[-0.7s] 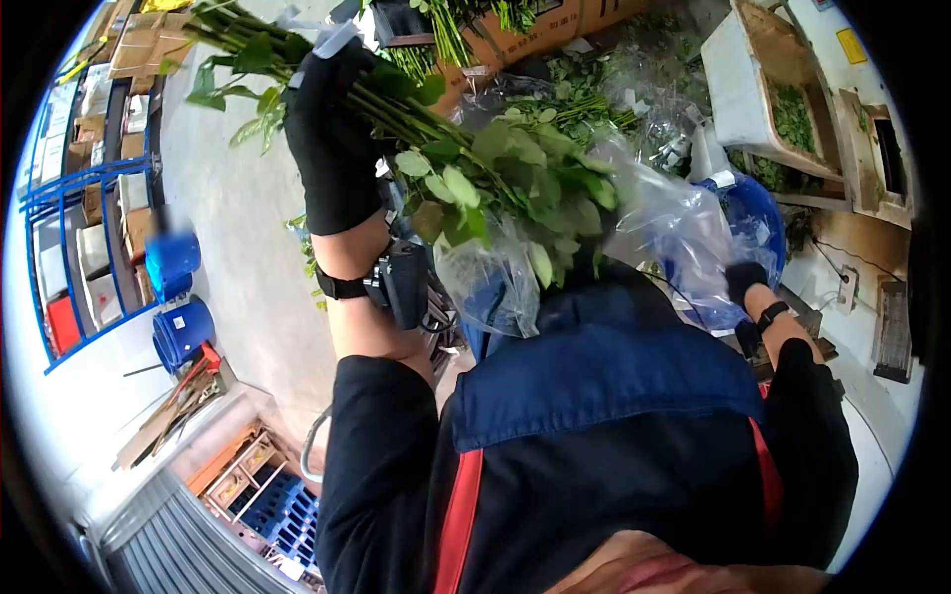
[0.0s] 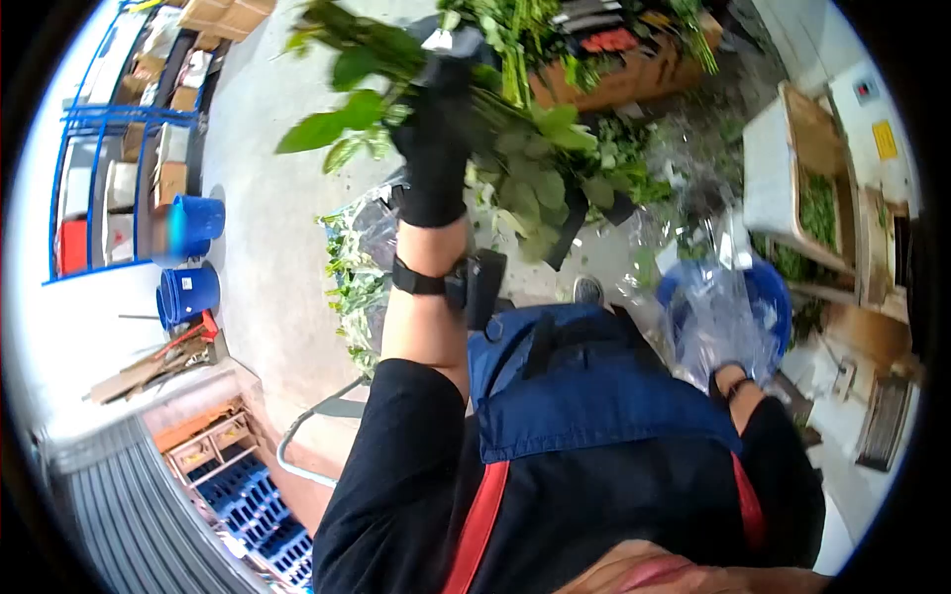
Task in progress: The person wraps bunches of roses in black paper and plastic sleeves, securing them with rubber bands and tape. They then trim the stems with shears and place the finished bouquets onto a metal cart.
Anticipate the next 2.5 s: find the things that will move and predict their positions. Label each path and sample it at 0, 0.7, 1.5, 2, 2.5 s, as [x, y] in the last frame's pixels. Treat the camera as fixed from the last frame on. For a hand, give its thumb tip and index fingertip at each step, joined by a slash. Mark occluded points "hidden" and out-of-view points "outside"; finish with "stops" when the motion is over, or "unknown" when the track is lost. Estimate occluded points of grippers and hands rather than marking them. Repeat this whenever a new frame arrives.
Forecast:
leafy rose bunch: [483, 119] [560, 261] [547, 250] [555, 240] [470, 209]
white stem tape: [441, 40] [653, 256] [611, 271] hidden hidden
left hand: [462, 97]/[465, 54] [617, 271]/[618, 254] [585, 281]/[586, 271] [592, 262]/[598, 256] [496, 191]/[489, 179]
right hand: [699, 363]/[704, 358] [692, 276]/[690, 295] [623, 269]/[616, 264] [750, 345]/[751, 336] [654, 316]/[659, 310]

